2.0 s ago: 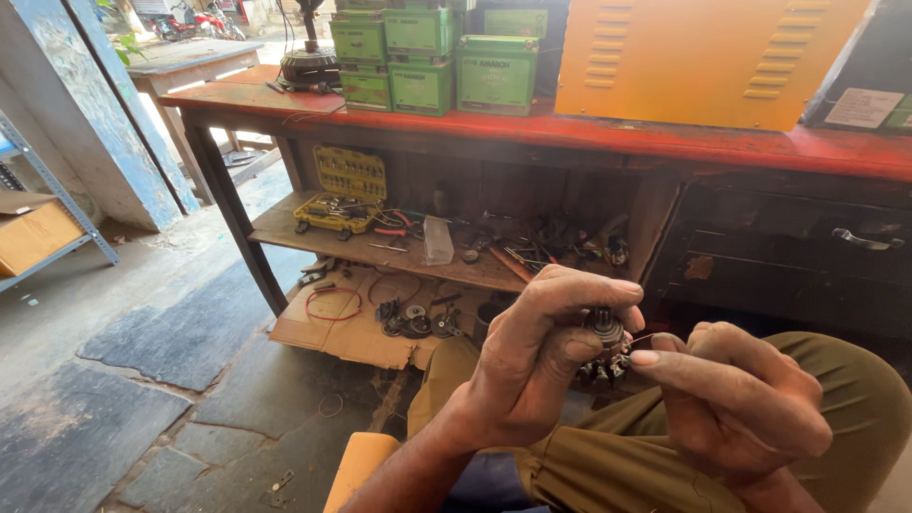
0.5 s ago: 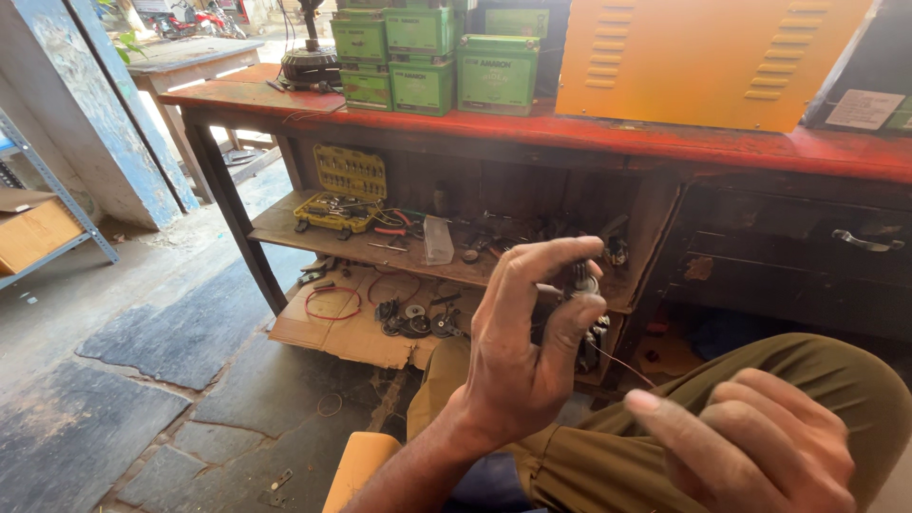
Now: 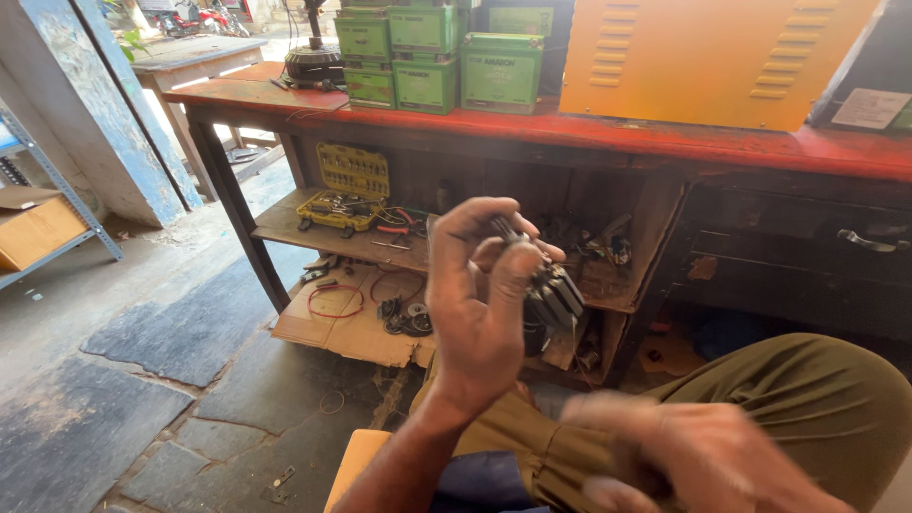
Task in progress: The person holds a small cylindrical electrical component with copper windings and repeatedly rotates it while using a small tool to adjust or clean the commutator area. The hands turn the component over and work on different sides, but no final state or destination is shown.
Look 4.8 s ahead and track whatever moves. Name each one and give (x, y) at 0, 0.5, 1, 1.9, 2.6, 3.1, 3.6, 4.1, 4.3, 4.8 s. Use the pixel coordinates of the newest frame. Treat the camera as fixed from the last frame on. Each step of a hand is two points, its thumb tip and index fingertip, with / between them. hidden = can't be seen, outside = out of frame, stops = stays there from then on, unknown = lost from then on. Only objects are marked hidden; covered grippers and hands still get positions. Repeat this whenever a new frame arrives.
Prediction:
small motor armature: (546, 285) (572, 302) (537, 285) (559, 306) (596, 334) (618, 310) (627, 315) (637, 324) (638, 329) (619, 344)
thin copper wire: (613, 349) (600, 334) hidden hidden hidden hidden hidden hidden hidden hidden
left hand: (530, 249)/(510, 204) (567, 277)/(543, 227) (511, 229)/(506, 189) (554, 241)/(554, 223) (601, 271)/(623, 239) (620, 297)/(645, 239) (626, 315)/(651, 266) (632, 322)/(665, 282) (618, 320)/(662, 288) (597, 354)/(657, 318)
right hand: (597, 477)/(586, 393) (614, 378)/(616, 319) (599, 368)/(593, 339) (615, 347)/(601, 335) (624, 339)/(636, 318) (637, 322)/(653, 310) (660, 331)/(681, 319) (664, 348)/(671, 332) (669, 346)/(677, 324) (660, 339)/(679, 321)

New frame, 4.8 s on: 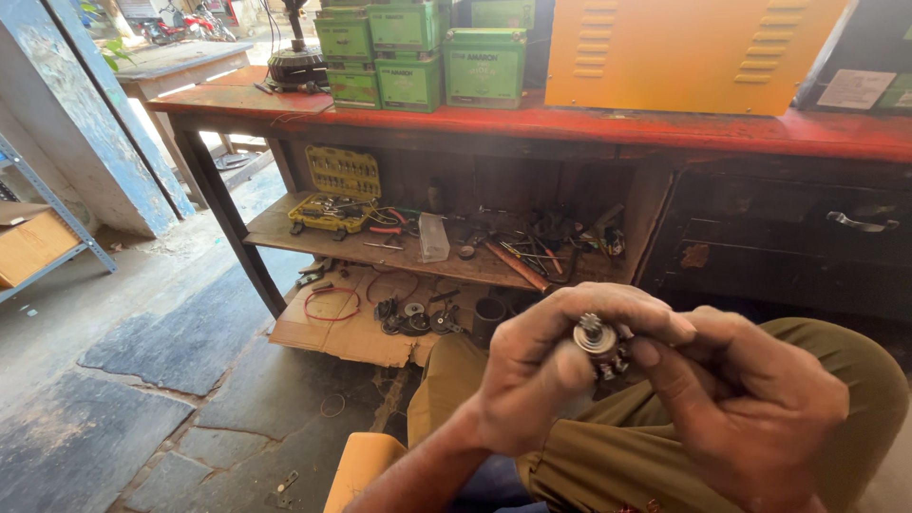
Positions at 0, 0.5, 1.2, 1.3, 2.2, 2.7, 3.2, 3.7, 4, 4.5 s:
small motor armature: (601, 348) (569, 349) (539, 350) (534, 356) (529, 359) (528, 315) (531, 307) (526, 313) (522, 309) (549, 287)
left hand: (579, 360)/(639, 319) (535, 330)/(589, 343) (479, 293)/(548, 339) (482, 310)/(552, 357) (497, 298)/(557, 359) (480, 230)/(518, 244) (476, 232)/(505, 249) (477, 237)/(505, 255) (466, 234)/(495, 249) (519, 239)/(545, 206)
right hand: (648, 337)/(667, 318) (626, 344)/(624, 328) (585, 384)/(598, 378) (581, 384)/(602, 379) (578, 389)/(599, 379) (567, 346)/(578, 330) (578, 342)/(578, 327) (567, 353)/(572, 338) (565, 358)/(568, 347) (574, 352)/(579, 330)

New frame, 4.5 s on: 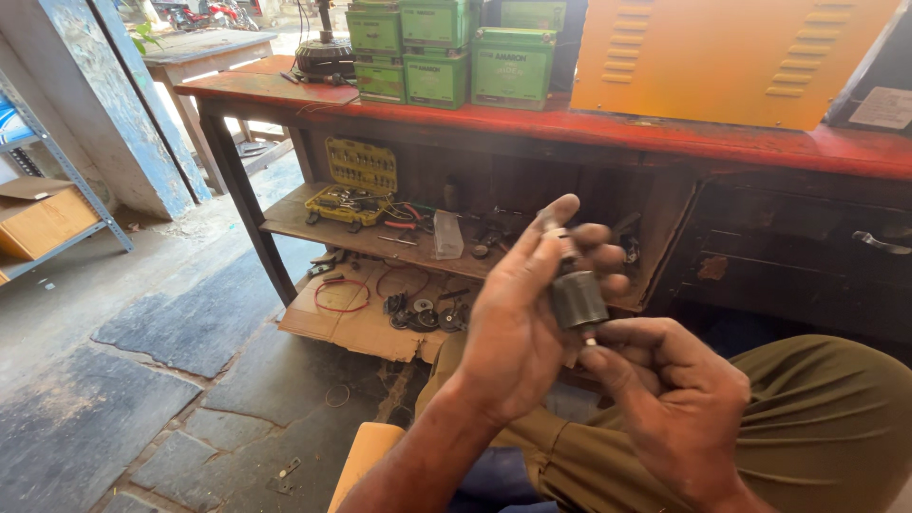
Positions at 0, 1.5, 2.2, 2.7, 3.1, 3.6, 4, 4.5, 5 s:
small motor armature: (573, 286) (596, 278) (608, 302) (630, 314) (638, 325) (630, 328) (640, 340) (641, 354) (626, 352)
left hand: (545, 236)/(572, 205) (608, 287)/(611, 243) (627, 319)/(630, 281) (636, 336)/(647, 266) (652, 383)/(662, 265) (641, 384)/(645, 281) (649, 403)/(657, 297) (634, 395)/(656, 320) (621, 385)/(651, 324)
right hand: (594, 354)/(600, 332) (637, 346)/(632, 331) (655, 332)/(669, 311) (668, 328)/(679, 311) (662, 356)/(670, 339) (663, 336)/(689, 327) (677, 352)/(692, 333) (676, 342)/(683, 322) (671, 339)/(672, 324)

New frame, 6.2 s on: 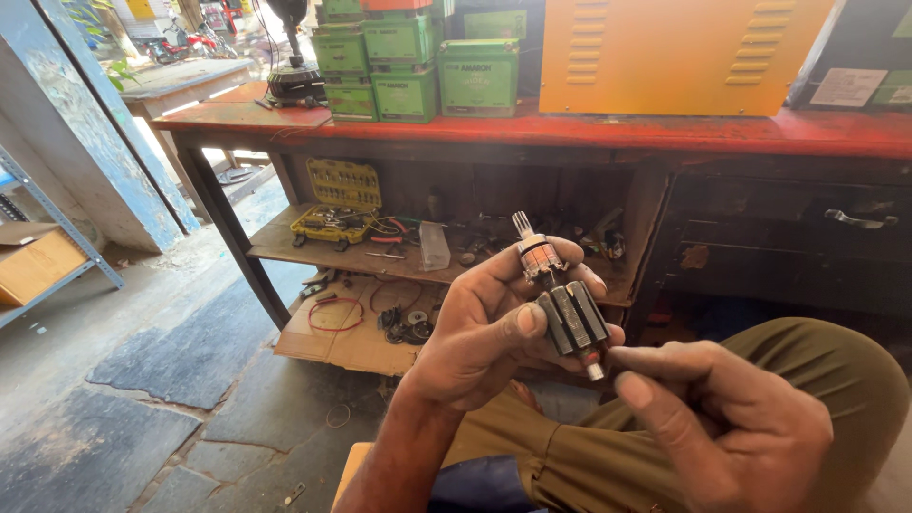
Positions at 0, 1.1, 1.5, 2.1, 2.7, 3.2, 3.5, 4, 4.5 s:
small motor armature: (564, 304) (565, 299) (580, 310) (592, 323) (601, 326) (602, 345) (599, 350) (585, 353) (567, 307)
left hand: (533, 307)/(572, 248) (578, 309)/(568, 266) (585, 314)/(597, 275) (599, 343)/(607, 290) (603, 387)/(621, 289) (603, 397)/(623, 316) (594, 399)/(619, 329) (578, 397)/(602, 332) (538, 306)/(577, 242)
right hand: (632, 368)/(633, 349) (596, 360)/(605, 341) (623, 348)/(633, 330) (628, 338)/(636, 314) (638, 332)/(662, 318) (651, 335)/(657, 317) (643, 335)/(644, 316) (634, 337)/(638, 322) (617, 343)/(623, 324)

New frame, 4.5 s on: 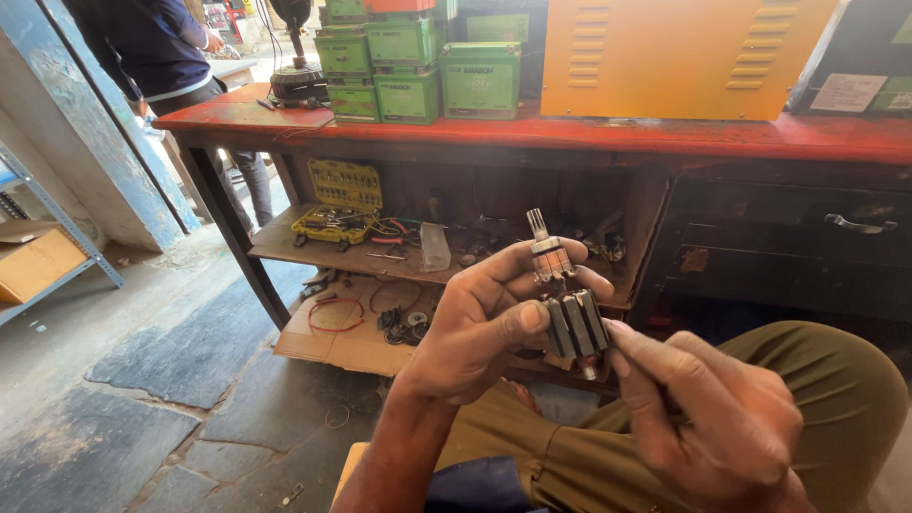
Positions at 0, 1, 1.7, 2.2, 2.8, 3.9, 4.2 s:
small motor armature: (569, 306) (571, 299) (589, 325) (601, 327) (616, 329) (583, 312) (591, 310)
left hand: (540, 305)/(578, 243) (563, 298)/(560, 259) (587, 306)/(600, 280) (604, 350)/(606, 257) (610, 362)/(629, 271) (547, 301)/(579, 228) (551, 294)/(587, 228)
right hand: (618, 342)/(624, 323) (624, 360)/(623, 351) (624, 331)/(648, 316) (640, 320)/(661, 302) (654, 314)/(672, 292) (633, 337)/(641, 318) (641, 349)/(648, 317)

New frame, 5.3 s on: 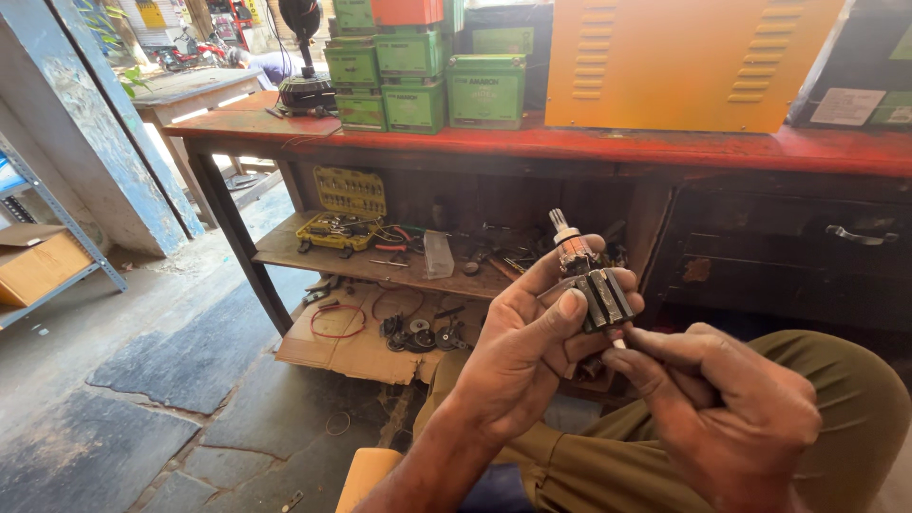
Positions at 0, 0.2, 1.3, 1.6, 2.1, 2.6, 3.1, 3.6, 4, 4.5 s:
small motor armature: (591, 285) (586, 284) (599, 321) (601, 326) (615, 340) (617, 346) (625, 360) (635, 377) (624, 377) (599, 354)
left hand: (570, 287)/(594, 242) (573, 295)/(581, 237) (623, 357)/(601, 270) (628, 368)/(600, 274) (624, 396)/(634, 284) (618, 401)/(625, 296) (624, 417)/(633, 300) (624, 427)/(639, 346) (615, 422)/(630, 351) (590, 392)/(604, 321)
right hand: (621, 348)/(641, 325) (635, 348)/(640, 331) (645, 362)/(650, 340) (644, 351)/(659, 329) (649, 356)/(663, 330) (663, 346)/(692, 327) (674, 374)/(700, 351) (686, 355)/(695, 349) (671, 354)/(675, 345) (659, 351)/(658, 339)

